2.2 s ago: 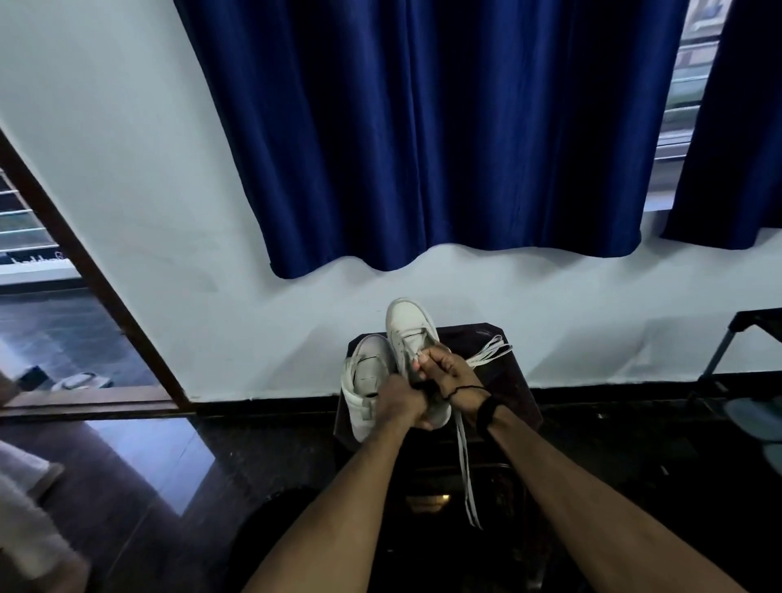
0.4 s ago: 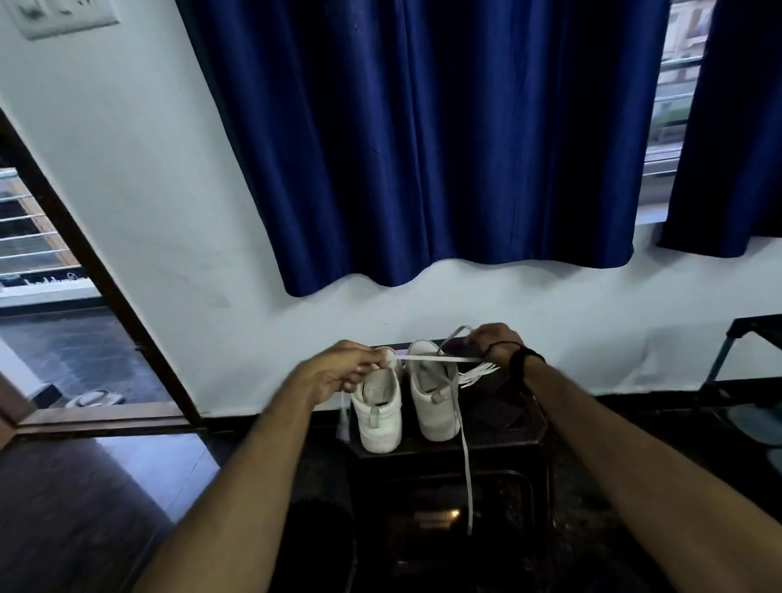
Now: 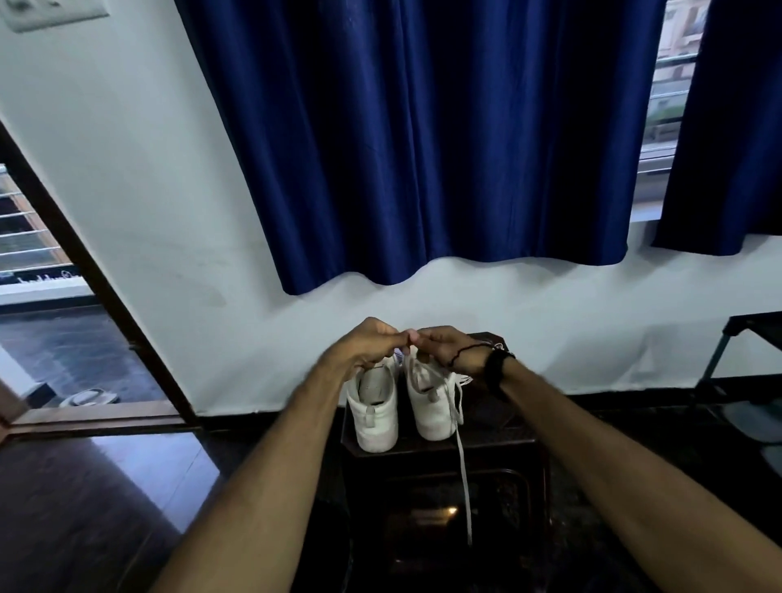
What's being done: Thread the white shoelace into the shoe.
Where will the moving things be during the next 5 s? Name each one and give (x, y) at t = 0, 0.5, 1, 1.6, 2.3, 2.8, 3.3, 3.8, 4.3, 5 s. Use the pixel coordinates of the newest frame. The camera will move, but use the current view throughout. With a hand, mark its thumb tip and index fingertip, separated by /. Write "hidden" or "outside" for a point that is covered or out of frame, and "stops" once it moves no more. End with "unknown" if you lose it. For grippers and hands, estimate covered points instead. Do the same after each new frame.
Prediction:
white shoelace: (447, 381) (459, 396) (456, 411) (463, 437) (462, 447) (462, 448) (461, 444) (392, 345) (403, 367) (392, 367)
left hand: (416, 333)/(408, 353) (431, 332)/(412, 353) (415, 361)/(410, 360) (411, 371)/(413, 370) (400, 380)/(409, 379) (406, 376)/(410, 380) (404, 362)/(390, 358) (350, 319)/(354, 312) (395, 365)/(397, 366) (370, 348)/(357, 325)
right hand: (412, 334)/(407, 353) (420, 353)/(416, 356) (429, 341)/(425, 342) (445, 358)/(439, 352) (429, 364)/(426, 362) (424, 360)/(422, 361) (429, 358)/(426, 359) (423, 376)/(431, 367) (425, 393)/(432, 380) (430, 387)/(438, 370)

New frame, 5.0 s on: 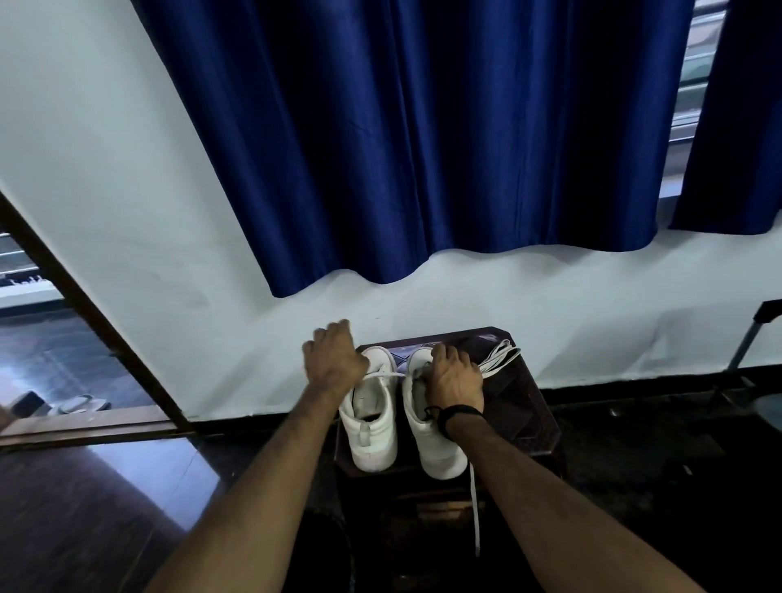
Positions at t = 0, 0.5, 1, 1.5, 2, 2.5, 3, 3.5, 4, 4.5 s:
white shoelace: (389, 374) (398, 367) (401, 372) (459, 371) (459, 349) (421, 351) (428, 354) (437, 367) (442, 370) (446, 369)
left hand: (363, 354)/(348, 328) (367, 345)/(376, 352) (362, 362)/(362, 365) (420, 318)/(434, 321) (422, 303)/(432, 307) (365, 340)/(355, 333) (425, 350)/(426, 357) (417, 360)/(417, 356) (428, 366)/(432, 363) (433, 363)/(432, 361)
right hand: (432, 393)/(440, 374) (439, 388)/(443, 371) (423, 392)/(442, 377) (420, 315)/(435, 335) (425, 314)/(428, 335) (460, 338)/(454, 348) (433, 345)/(441, 350) (446, 369)/(445, 369) (445, 382)/(452, 380) (458, 374)/(452, 378)

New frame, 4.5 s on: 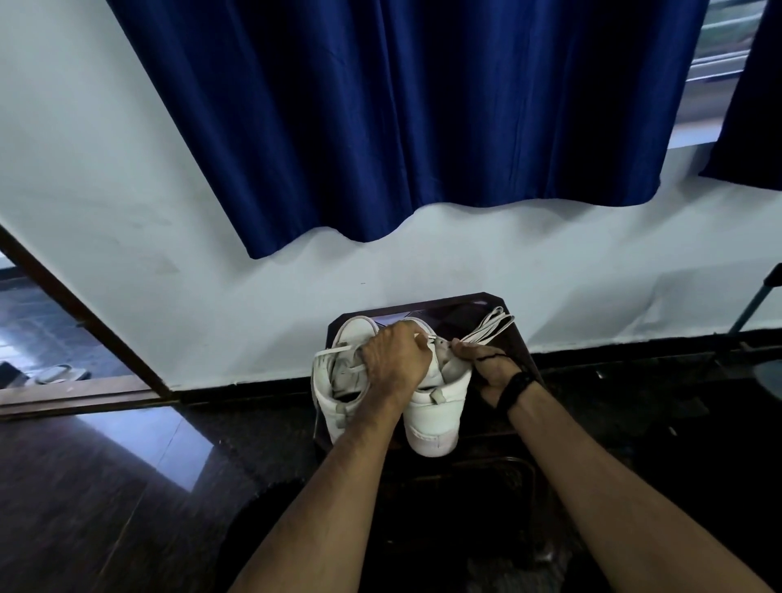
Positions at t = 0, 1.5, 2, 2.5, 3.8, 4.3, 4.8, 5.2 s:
white shoelace: (434, 341) (456, 328) (494, 295) (465, 333) (456, 345) (449, 350) (456, 360) (460, 383)
left hand: (419, 334)/(418, 332) (425, 357)/(410, 337) (427, 356)/(394, 324) (420, 353)/(385, 326) (448, 314)/(470, 330) (426, 311)/(442, 317) (409, 324)/(424, 337) (415, 329)/(417, 333)
right hand: (447, 346)/(440, 349) (506, 283)/(506, 289) (575, 219)/(576, 224) (488, 323)/(492, 332) (451, 277)/(440, 291) (462, 298)/(449, 302) (458, 344)/(468, 344) (419, 339)/(406, 336)

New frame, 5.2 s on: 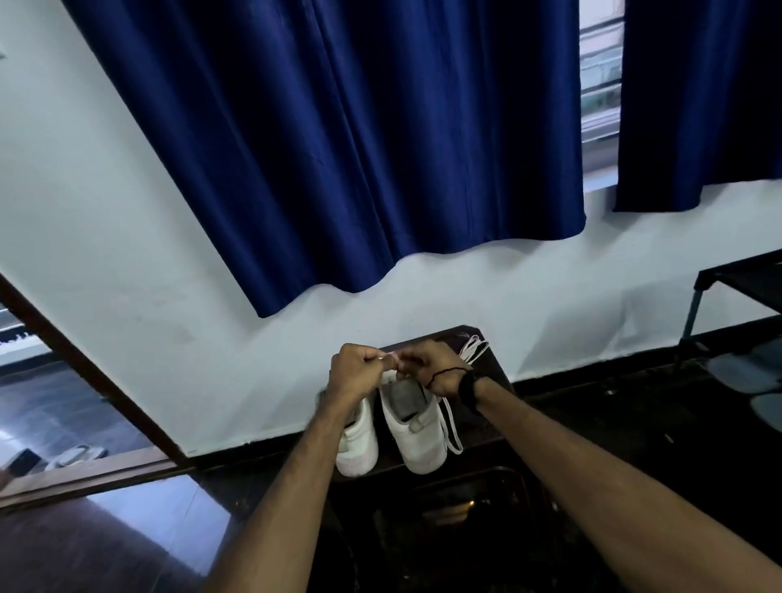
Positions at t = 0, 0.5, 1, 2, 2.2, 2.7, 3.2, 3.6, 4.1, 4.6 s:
white shoelace: (437, 399) (445, 424) (390, 378) (376, 386) (378, 383) (358, 385) (332, 391) (348, 384) (348, 389) (357, 386)
left hand: (396, 358)/(397, 361) (381, 382)/(382, 387) (383, 392)/(373, 394) (370, 391)/(376, 390) (364, 381)/(368, 380) (353, 394)/(337, 399) (306, 349)/(304, 356) (326, 371)/(333, 377) (328, 394)/(319, 390) (337, 375)/(338, 380)
right hand: (399, 366)/(389, 365) (406, 357)/(397, 357) (412, 366)/(407, 363) (398, 372)/(396, 373) (395, 372)/(400, 372) (392, 389)/(404, 375) (391, 380)/(401, 378) (404, 386)/(405, 380) (396, 383)/(400, 381) (408, 388)/(407, 366)

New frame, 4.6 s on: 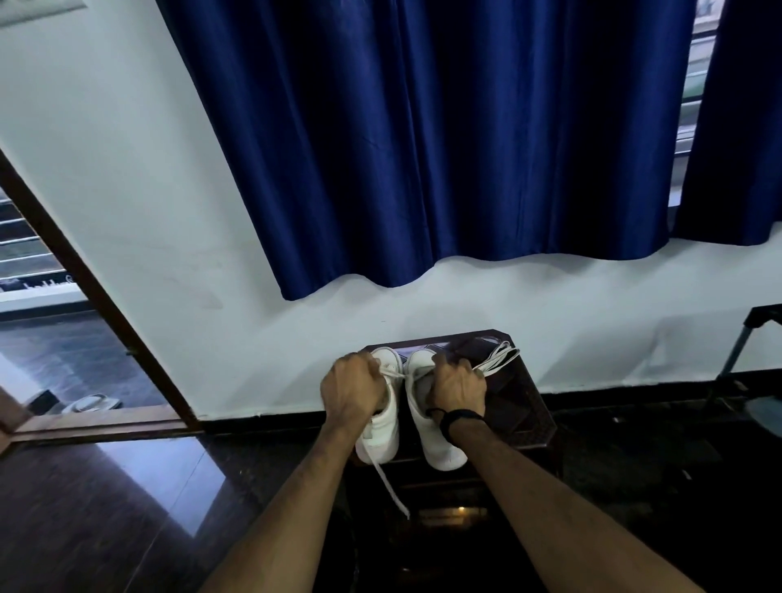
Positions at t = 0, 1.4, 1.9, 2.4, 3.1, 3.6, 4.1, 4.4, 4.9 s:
white shoelace: (390, 374) (383, 372) (394, 350) (395, 360) (436, 348) (444, 366) stops
left hand: (372, 361)/(372, 365) (376, 318)/(383, 317) (395, 305)/(398, 316) (365, 325)/(364, 342) (425, 352)/(435, 364) (428, 369)/(435, 367) (439, 367)/(441, 366) (437, 371)/(440, 371) (435, 364)/(431, 370)
right hand: (438, 383)/(439, 362) (383, 339)/(375, 367) (403, 328)/(409, 342) (448, 334)/(447, 343) (450, 372)/(450, 375) stops

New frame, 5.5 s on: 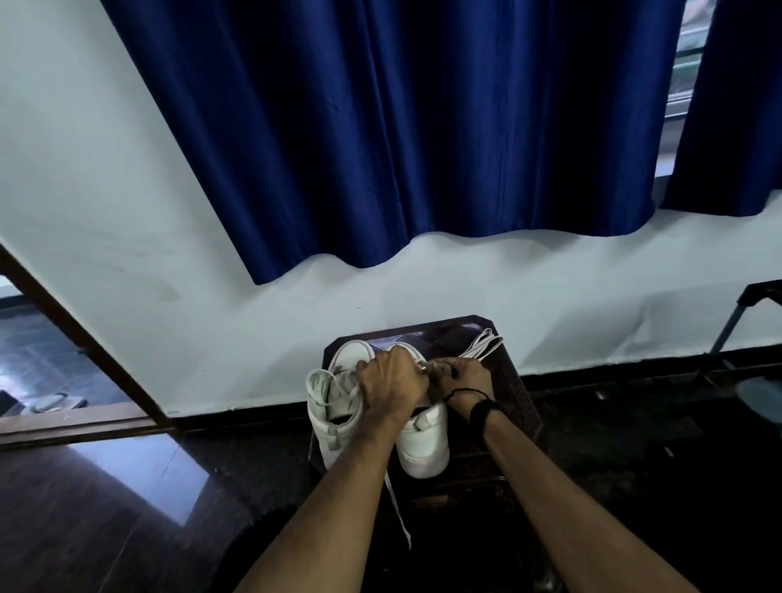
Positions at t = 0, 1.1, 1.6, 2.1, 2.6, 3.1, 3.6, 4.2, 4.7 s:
white shoelace: (426, 366) (454, 368) (463, 378) (423, 370) (451, 366) (411, 377) stops
left hand: (412, 362)/(405, 362) (409, 384)/(395, 353) (401, 390)/(378, 355) (402, 391)/(382, 358) (393, 383)/(382, 367) (398, 398)/(378, 375) (386, 363)/(371, 398) (379, 405)/(383, 410) (382, 367)/(398, 375)
right hand: (436, 369)/(430, 366) (462, 366)/(467, 364) (479, 360)/(495, 375) (437, 378)/(437, 380) (461, 354)/(451, 366) (427, 380)/(446, 376) (436, 391)/(443, 379) (446, 392)/(454, 376) (443, 393)/(449, 378)

